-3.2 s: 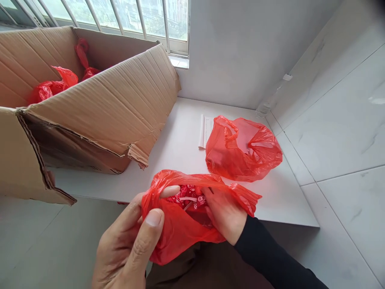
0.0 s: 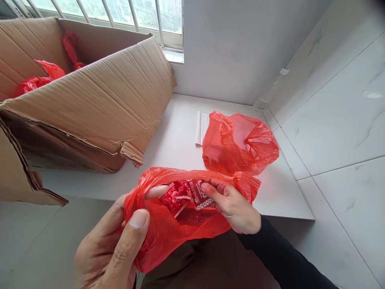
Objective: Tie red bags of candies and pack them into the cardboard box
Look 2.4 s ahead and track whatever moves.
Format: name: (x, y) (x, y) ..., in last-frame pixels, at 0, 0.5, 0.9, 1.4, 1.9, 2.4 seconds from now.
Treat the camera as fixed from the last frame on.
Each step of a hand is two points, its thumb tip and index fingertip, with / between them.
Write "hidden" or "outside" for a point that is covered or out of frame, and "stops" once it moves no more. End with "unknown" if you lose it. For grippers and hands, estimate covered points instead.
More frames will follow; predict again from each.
red plastic bag of candies: (186, 215) (185, 214) (198, 196) stops
dark red candy packet: (202, 194) (206, 188) (200, 191) (192, 202) (191, 197) (193, 199)
left hand: (148, 208)/(150, 185) (148, 209)/(147, 182) (193, 209)/(180, 195) (183, 201)/(179, 209) (190, 199)/(190, 194) (183, 196)/(182, 193)
right hand: (202, 184)/(193, 188) (207, 178)/(197, 185) (199, 186)/(196, 177) (195, 195)/(193, 200) (194, 207)/(189, 196) (194, 199)/(195, 185)

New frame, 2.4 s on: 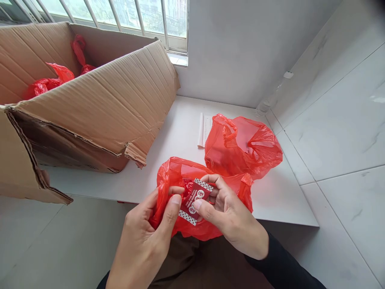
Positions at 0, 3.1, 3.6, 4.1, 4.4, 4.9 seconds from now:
red plastic bag of candies: (202, 197) hidden (171, 163) (184, 154) (181, 160) (184, 172)

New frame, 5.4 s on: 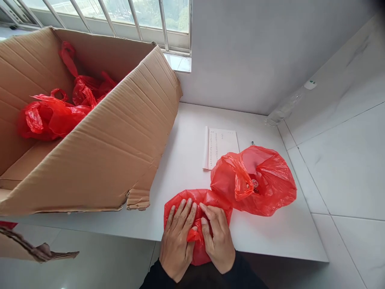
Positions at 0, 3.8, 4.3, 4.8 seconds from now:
red plastic bag of candies: (197, 221) hidden (122, 184) (122, 184)
left hand: (196, 232)/(197, 208) (163, 174)/(167, 163) (133, 149)/(131, 141) (104, 126)/(108, 119)

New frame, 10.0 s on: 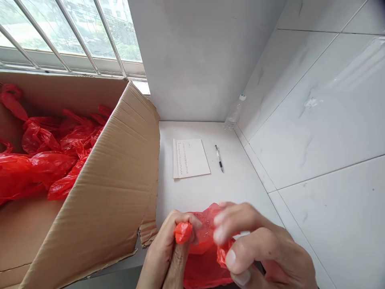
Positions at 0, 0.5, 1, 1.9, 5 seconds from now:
red plastic bag of candies: (205, 250) (195, 240) (195, 246) (192, 243) (199, 228)
right hand: (225, 265)/(231, 277) outside/(197, 276) (215, 242)/(208, 244) (210, 221)/(192, 217) (228, 175)/(222, 175)

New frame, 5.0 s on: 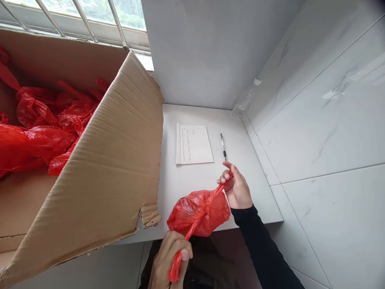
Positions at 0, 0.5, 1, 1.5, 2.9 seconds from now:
left hand: (185, 251)/(190, 264) (195, 218)/(199, 198) stops
right hand: (232, 164)/(225, 163) (204, 213)/(200, 194) (204, 212)/(199, 194) (203, 211)/(199, 193) (201, 209)/(198, 192)

